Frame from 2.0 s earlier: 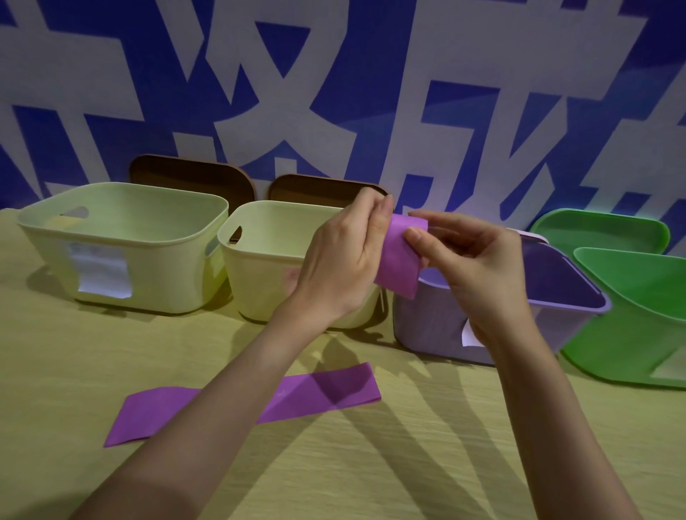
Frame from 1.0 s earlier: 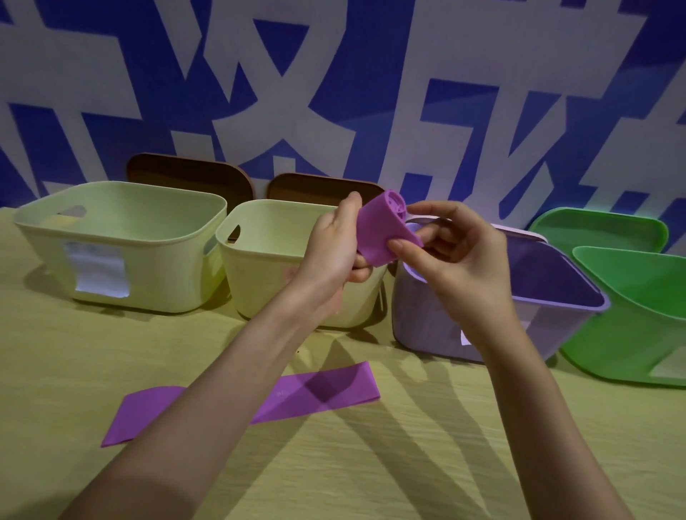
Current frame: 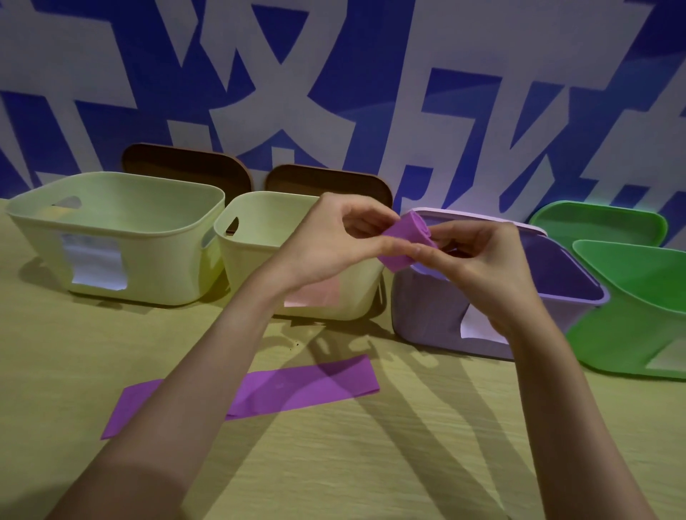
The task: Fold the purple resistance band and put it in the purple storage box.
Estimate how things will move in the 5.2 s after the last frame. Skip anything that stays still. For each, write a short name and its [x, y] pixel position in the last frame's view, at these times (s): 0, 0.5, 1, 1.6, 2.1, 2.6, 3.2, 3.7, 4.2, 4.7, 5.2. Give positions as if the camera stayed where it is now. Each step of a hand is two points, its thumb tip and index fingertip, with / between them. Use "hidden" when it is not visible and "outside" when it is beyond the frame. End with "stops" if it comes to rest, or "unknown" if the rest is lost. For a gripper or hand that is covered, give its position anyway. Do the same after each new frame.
purple resistance band: [406, 239] [407, 236] [415, 241] [460, 228] [477, 207] [475, 213] [468, 286] [463, 291] [462, 290] hidden hidden
purple resistance band: [252, 393] [252, 393] [252, 393] [252, 393] [252, 393] [252, 393] [252, 393] [252, 393] [252, 393] [252, 393] [225, 430]
left hand: [411, 245]/[405, 220] [403, 244]/[407, 210] [414, 244]/[392, 220] [458, 225]/[457, 232] [471, 211]/[478, 211] [476, 215]/[473, 219] [428, 243]/[429, 219] [429, 241]/[426, 223] [422, 217]/[419, 193] [300, 246]/[306, 223] [139, 374]/[131, 356]
right hand: [406, 248]/[412, 230] [417, 229]/[429, 219] [429, 251]/[436, 215] [464, 252]/[467, 210] [478, 206]/[479, 197] [477, 215]/[476, 217] [466, 294]/[478, 285] [460, 302]/[472, 289] [465, 269]/[475, 270] [406, 207]/[411, 223] [366, 363]/[370, 366]

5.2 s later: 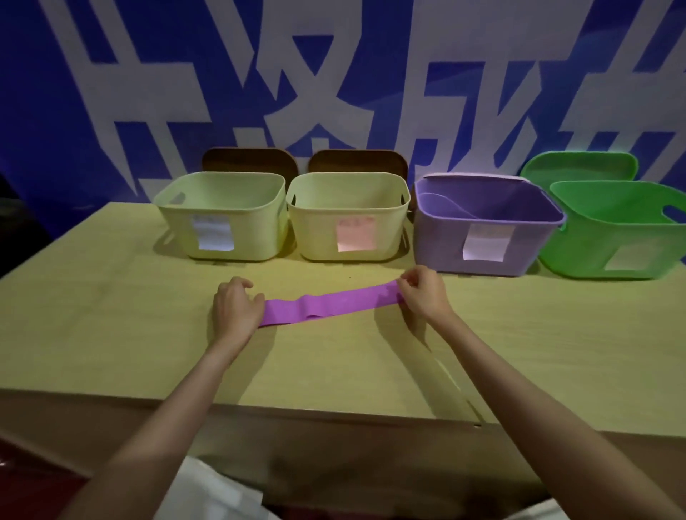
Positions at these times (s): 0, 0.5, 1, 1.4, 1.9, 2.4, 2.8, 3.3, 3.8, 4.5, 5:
purple resistance band: [327, 305] [326, 304] [336, 299] [340, 298] [381, 314] [387, 330] stops
left hand: [259, 296]/[250, 288] [260, 301]/[241, 320] [265, 306]/[254, 295] [260, 307]/[267, 302] [363, 374]/[373, 368] [380, 395]/[394, 381] [373, 390]/[380, 375] [372, 388]/[368, 376] [372, 398]/[368, 393] [368, 383]/[367, 387] [372, 385]/[366, 385]
right hand: [399, 280]/[402, 284] [395, 280]/[407, 297] [414, 293]/[415, 281] [419, 267]/[409, 266] [405, 270]/[403, 267] [411, 286]/[399, 283] [408, 352]/[394, 352] [390, 401]/[390, 386] [383, 406]/[389, 400] [388, 386]/[396, 391] [384, 398]/[387, 389]

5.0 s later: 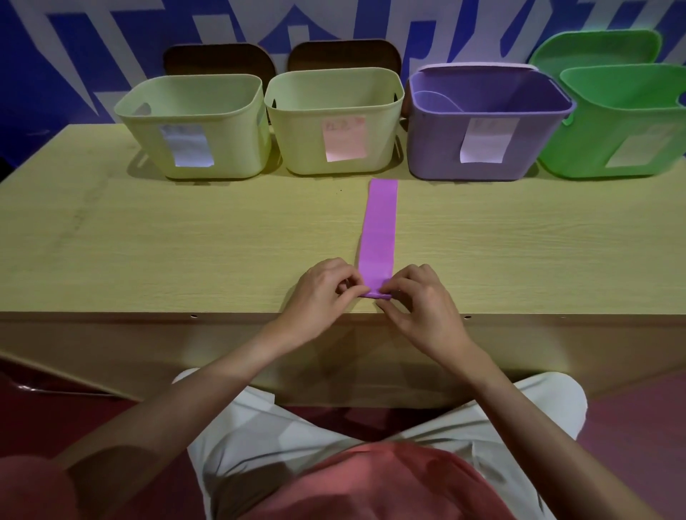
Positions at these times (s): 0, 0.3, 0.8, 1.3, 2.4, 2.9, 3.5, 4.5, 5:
left hand: [366, 288]/[360, 289] [363, 288]/[361, 282] [360, 280]/[362, 277] [363, 280]/[358, 276] [365, 280]/[363, 270] [364, 273]/[360, 266] [359, 274]/[358, 267] [364, 265]/[363, 254] [368, 280]/[364, 271]
right hand: [378, 299]/[381, 291] [381, 290]/[382, 286] [383, 289]/[385, 281] [380, 279]/[383, 271] [385, 276]/[386, 275] [384, 280]/[387, 270] [384, 275]/[386, 271] [385, 270]/[388, 259] [386, 278]/[388, 274]

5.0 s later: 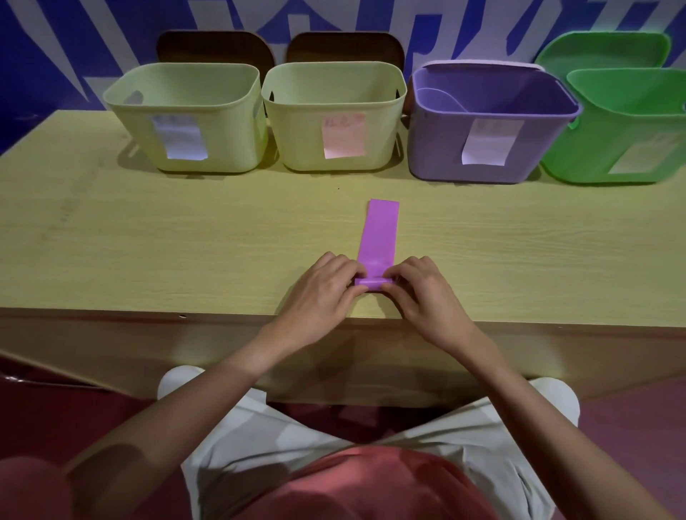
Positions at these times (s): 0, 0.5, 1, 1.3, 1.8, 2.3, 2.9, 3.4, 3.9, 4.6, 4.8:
purple resistance band: [377, 246] [378, 244] [374, 249] [374, 251] [373, 249] [372, 250] [372, 249] [372, 262] [372, 258] [372, 268] [377, 260]
left hand: [364, 284]/[361, 274] [364, 279]/[362, 270] [364, 247]/[372, 233] [358, 226]/[368, 211] [355, 202]/[363, 210] [354, 195]/[360, 222] [350, 190]/[355, 235] [351, 195]/[353, 236] [363, 193]/[355, 240] [371, 199]/[357, 247] [361, 201]/[353, 248]
right hand: [383, 282]/[384, 278] [379, 291]/[383, 275] [393, 245]/[386, 235] [389, 240]/[389, 218] [390, 225]/[395, 200] [385, 226]/[387, 204] [375, 233]/[375, 209] [379, 230]/[380, 214] [382, 239]/[382, 213] [382, 241]/[384, 218] [384, 240]/[381, 231]

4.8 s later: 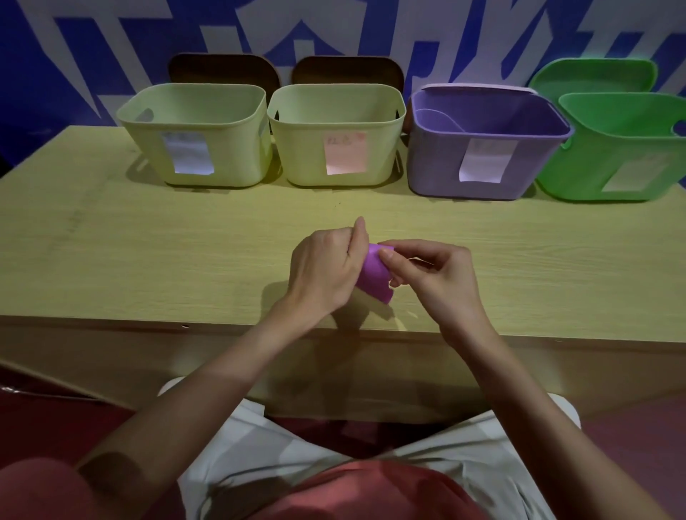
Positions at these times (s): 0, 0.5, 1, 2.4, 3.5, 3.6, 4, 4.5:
purple resistance band: [376, 272] [371, 280] [363, 271] [375, 263] [394, 207] [403, 198] [458, 103] [452, 137]
left hand: [362, 216]/[353, 261] [371, 220]/[354, 261] [355, 235]/[349, 261] [370, 276]/[378, 256] [388, 216]/[391, 210] [398, 206]/[400, 204] [430, 103]/[419, 112] [422, 121]/[425, 118]
right hand: [383, 253]/[381, 244] [380, 257]/[380, 247] [378, 266]/[378, 241] [386, 263]/[384, 240] [391, 232]/[388, 187] [399, 221]/[397, 180] [453, 124]/[453, 92] [453, 147]/[444, 133]

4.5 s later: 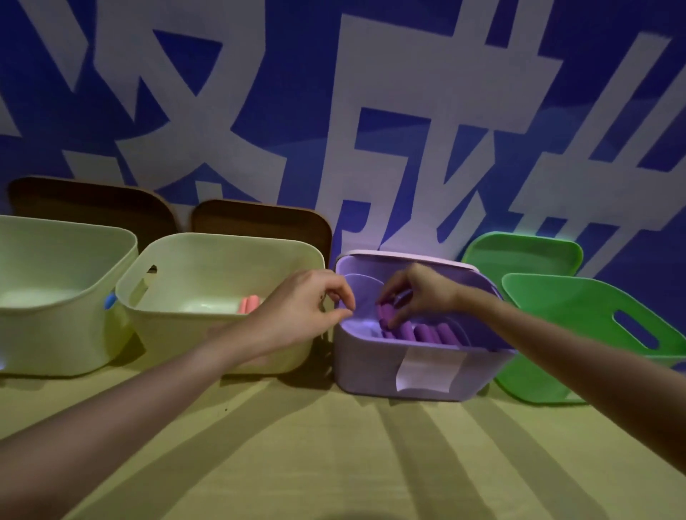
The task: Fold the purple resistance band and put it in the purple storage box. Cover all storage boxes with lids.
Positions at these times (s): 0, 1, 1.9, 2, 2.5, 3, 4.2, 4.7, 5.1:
purple resistance band: [387, 317] [379, 335] [386, 330] [386, 330] [386, 330] [386, 330] hidden hidden hidden
pale pink box lid: [409, 257] [409, 257] [409, 257] [409, 257] [412, 256] [410, 253] [441, 280] [441, 289] [436, 288]
left hand: [347, 311]/[351, 309] [354, 316]/[358, 311] [377, 270]/[380, 255] [389, 262]/[392, 249] [380, 261]/[378, 258] [370, 247]/[379, 249] [383, 328]/[397, 321] [378, 341]/[392, 336] [372, 340]/[386, 334]
right hand: [390, 328]/[379, 305] [379, 336]/[368, 327] [447, 257]/[457, 239] [452, 255]/[462, 237] [445, 266]/[442, 260] [454, 263]/[446, 265] [498, 338]/[490, 327] [496, 349]/[488, 338] [488, 350]/[483, 344]

